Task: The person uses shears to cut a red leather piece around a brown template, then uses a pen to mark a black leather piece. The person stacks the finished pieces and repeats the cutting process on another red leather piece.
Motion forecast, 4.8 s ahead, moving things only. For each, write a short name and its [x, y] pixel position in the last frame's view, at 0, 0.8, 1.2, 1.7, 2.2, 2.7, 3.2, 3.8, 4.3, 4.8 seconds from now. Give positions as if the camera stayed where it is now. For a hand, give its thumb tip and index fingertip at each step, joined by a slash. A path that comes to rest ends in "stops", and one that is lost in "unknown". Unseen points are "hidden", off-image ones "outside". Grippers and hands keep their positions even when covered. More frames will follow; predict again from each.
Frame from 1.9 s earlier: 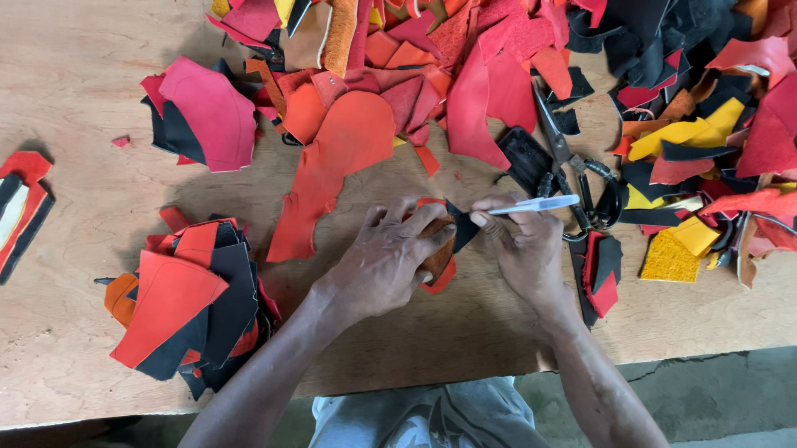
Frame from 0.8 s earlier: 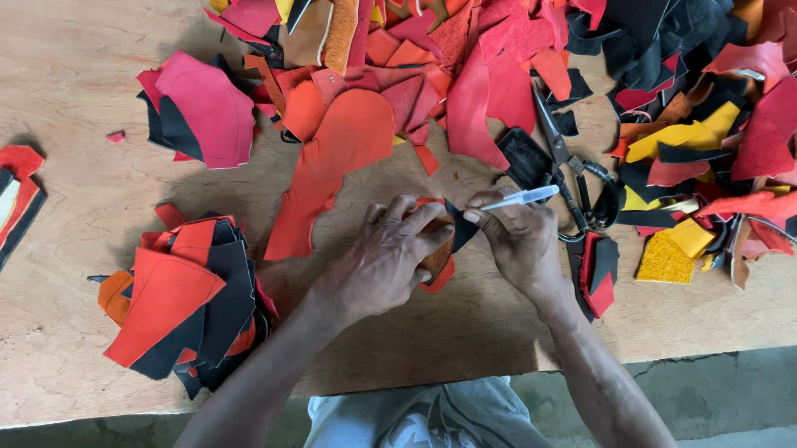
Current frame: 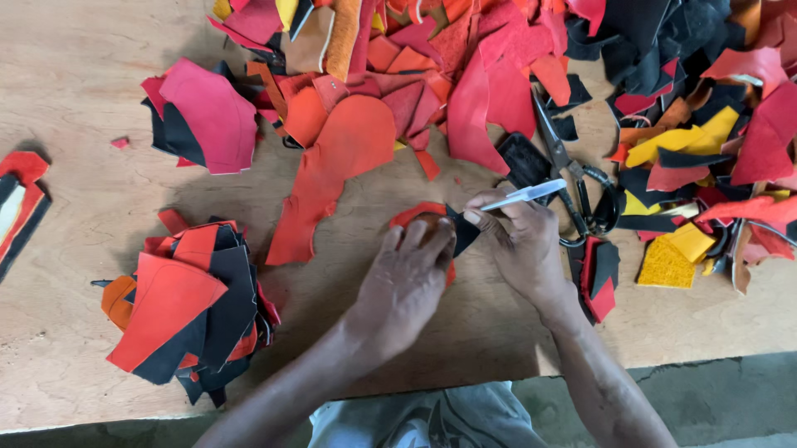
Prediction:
white and blue pen: [521, 195] [505, 196] [492, 190] [477, 187] [444, 198] [472, 181] [449, 208] [425, 213] [558, 196] [474, 315]
brown leaf-shaped template: [427, 229] [423, 230] [425, 231] [423, 233] [414, 249] [422, 232] [410, 254] [418, 239] [424, 226] [447, 249]
small red leather piece: [417, 214] [409, 221] [408, 222] [402, 233] [398, 244] [401, 238] [400, 241] [398, 251] [408, 222] [452, 258]
left hand: [430, 276]/[442, 238] [433, 291]/[436, 254] [438, 290]/[441, 247] [446, 292]/[444, 247] [445, 306]/[444, 255] [442, 291]/[440, 248] [446, 308]/[445, 259] [447, 317]/[448, 271] [437, 285]/[437, 250] [442, 226]/[449, 218]
right hand: [469, 214]/[474, 203] [458, 213]/[465, 204] [453, 209]/[458, 200] [443, 209]/[449, 201] [415, 227]/[417, 215] [438, 209]/[443, 199] [411, 245]/[415, 234] [402, 250]/[405, 239] [493, 211]/[490, 203] [427, 295]/[419, 275]

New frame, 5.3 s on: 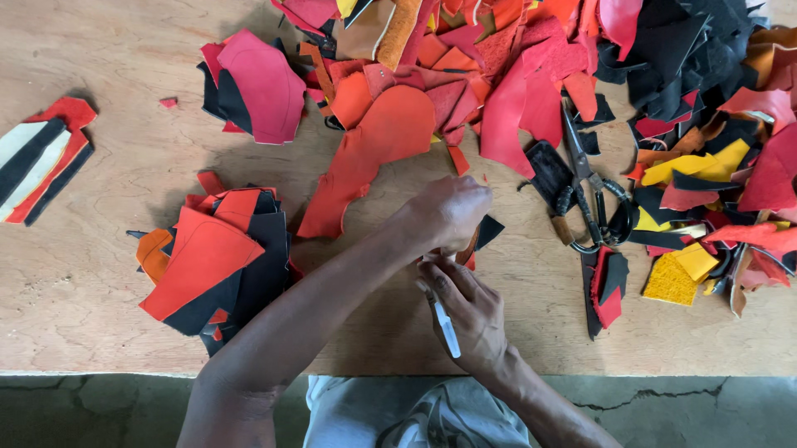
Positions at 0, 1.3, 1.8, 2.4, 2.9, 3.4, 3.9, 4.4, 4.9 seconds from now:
white and blue pen: [443, 321] [511, 315] [537, 209] [522, 212] stops
brown leaf-shaped template: [464, 249] [457, 253] [461, 258] [462, 244] [455, 245] [484, 235] stops
small red leather piece: [470, 261] [442, 274] [457, 272] [455, 272] [450, 273] [422, 178] [454, 198] [398, 203] [329, 217]
small black leather triangle: [488, 230] [488, 230] [488, 230] [489, 223] [477, 232] [514, 205] [447, 216] [387, 203] [321, 213]
left hand: [451, 234]/[464, 219] [442, 254]/[456, 228] [443, 241]/[462, 213] [435, 248]/[470, 193] [443, 239]/[435, 184] [411, 178]/[413, 151] [453, 205]/[453, 174] [368, 245]/[342, 172] [297, 265]/[284, 210]
right hand: [428, 285]/[424, 264] [482, 302]/[466, 285] [528, 243]/[542, 233] [487, 234]/[494, 201] [495, 230]/[490, 221] [522, 206]/[524, 196] [455, 208]/[467, 198] [402, 205]/[427, 197] [333, 211]/[342, 199]

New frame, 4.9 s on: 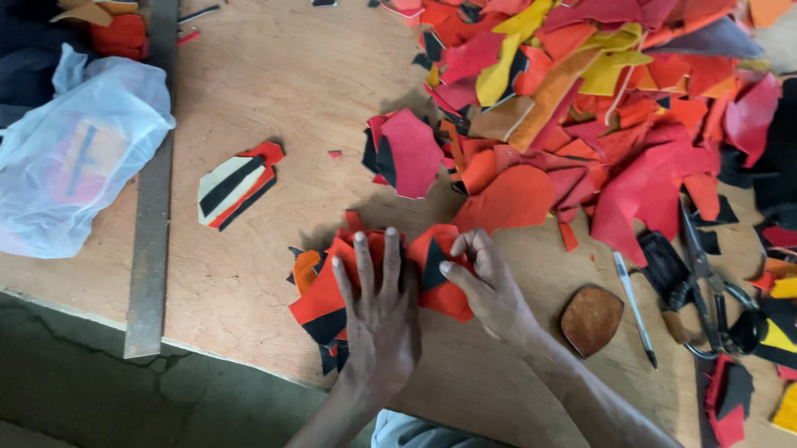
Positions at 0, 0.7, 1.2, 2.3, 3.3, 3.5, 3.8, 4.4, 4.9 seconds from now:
small red leather piece: [441, 271] [413, 272] [425, 160] [380, 184] [375, 177] stops
small black leather triangle: [435, 266] [412, 273] [416, 151] [376, 178] [373, 171] stops
bundle of cream, black and red leather pieces: [239, 187] [239, 187] [239, 187] [239, 187] [239, 187] [239, 187] [232, 183] [275, 190] [266, 186]
large stack of red and black leather pieces: [339, 296] [300, 295] [308, 278] [308, 278] [316, 286] [305, 292] stops
small stack of pink and black leather pieces: [403, 153] [403, 153] [388, 124] [364, 162] [345, 160] stops
left hand: [404, 308]/[405, 258] [378, 315]/[378, 257] [411, 187]/[395, 133] [374, 183]/[343, 128] [361, 296]/[340, 230] [358, 264]/[335, 217] [268, 201]/[263, 168] [296, 214]/[246, 178] [291, 209]/[243, 173]
right hand: [445, 266]/[455, 257] [420, 273]/[432, 259] [425, 164]/[437, 148] [393, 202]/[395, 158] [355, 322]/[374, 300] [367, 306]/[389, 297] [379, 259]/[398, 269] [338, 225]/[349, 225] [363, 225]/[373, 224]

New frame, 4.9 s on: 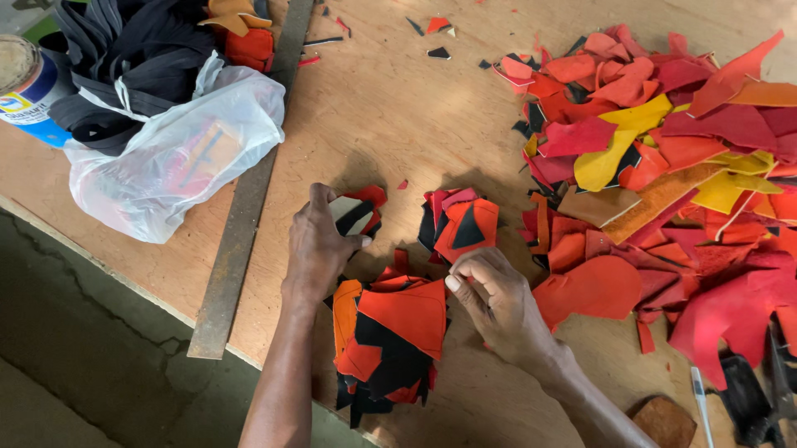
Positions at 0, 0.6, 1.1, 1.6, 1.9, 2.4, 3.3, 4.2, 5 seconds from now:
bundle of cream, black and red leather pieces: [354, 214] [512, 392] [538, 302] [548, 271] [616, 256] [552, 249] [396, 274] [351, 221] [342, 228]
left hand: [371, 241]/[336, 198] [481, 376]/[511, 357] [512, 296]/[495, 254] [543, 300]/[512, 250] [537, 307]/[527, 268] [550, 341]/[559, 294] [377, 302]/[369, 259] [340, 253]/[330, 225] [402, 323]/[358, 275]
right hand: [451, 281]/[460, 281] [519, 355]/[467, 315] [551, 307]/[557, 287] [561, 292]/[563, 257] [623, 270]/[632, 242] [551, 247]/[554, 231] [407, 264]/[415, 226] [387, 221]/[392, 191] [435, 322]/[451, 278]

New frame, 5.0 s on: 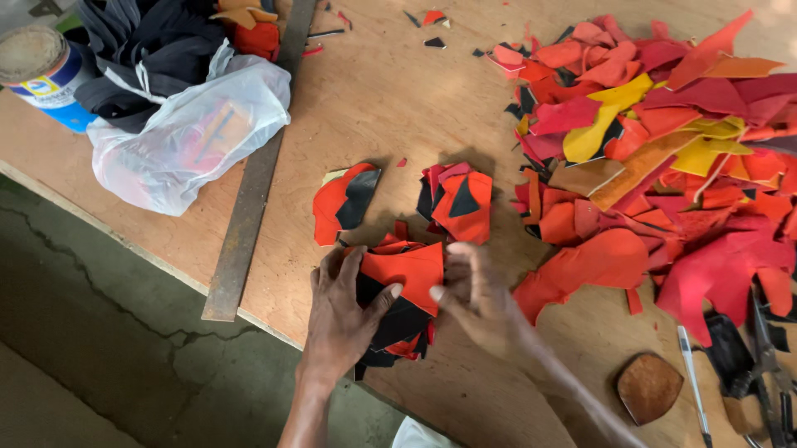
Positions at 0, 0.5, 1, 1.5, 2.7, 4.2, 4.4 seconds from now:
long red leather piece with rounded end: [582, 270] [582, 270] [582, 270] [582, 270] [589, 266] [601, 351] [605, 388]
left hand: [402, 287]/[360, 246] [414, 283]/[380, 232] [536, 303]/[542, 258] [608, 322]/[633, 302] [570, 284]/[564, 239] [586, 340]/[618, 310] [600, 378]/[611, 342]
right hand: [433, 290]/[449, 249] [442, 309]/[451, 258] [541, 318]/[557, 280] [606, 346]/[617, 310] [596, 341]/[609, 328] [699, 432]/[716, 401] [651, 441]/[670, 426]

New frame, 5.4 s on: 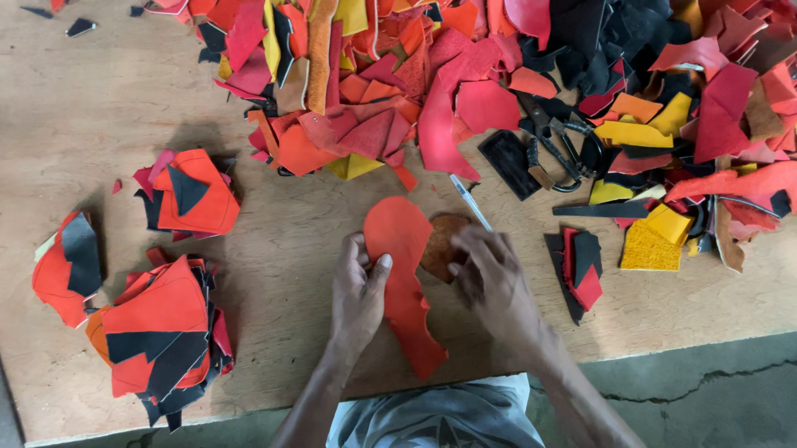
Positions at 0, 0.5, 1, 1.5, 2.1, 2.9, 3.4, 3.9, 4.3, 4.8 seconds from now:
brown leaf-shaped template: [443, 246] [453, 247] [467, 234] [410, 229] [391, 231] [393, 235] [390, 234] [392, 236] [388, 237] [401, 246]
long red leather piece with rounded end: [402, 274] [392, 261] [386, 256] [401, 271] [409, 277] [410, 281] [407, 283] [405, 283] [407, 283] [411, 291]
left hand: [385, 256]/[380, 238] [369, 240]/[368, 220] [355, 225]/[362, 211] [342, 228]/[361, 221] [377, 236]/[385, 216] [384, 254]/[388, 221] [372, 243]/[386, 216] [343, 220]/[379, 220] [382, 243]/[390, 218] [395, 255]/[403, 236]
right hand: [455, 268]/[460, 235] [455, 260]/[467, 209] [476, 228]/[477, 196] [425, 220]/[422, 190] [420, 216]/[420, 189] [433, 240]/[430, 209] [430, 237]/[424, 212] [431, 240]/[426, 214] [425, 240]/[423, 214] [424, 249]/[428, 236]

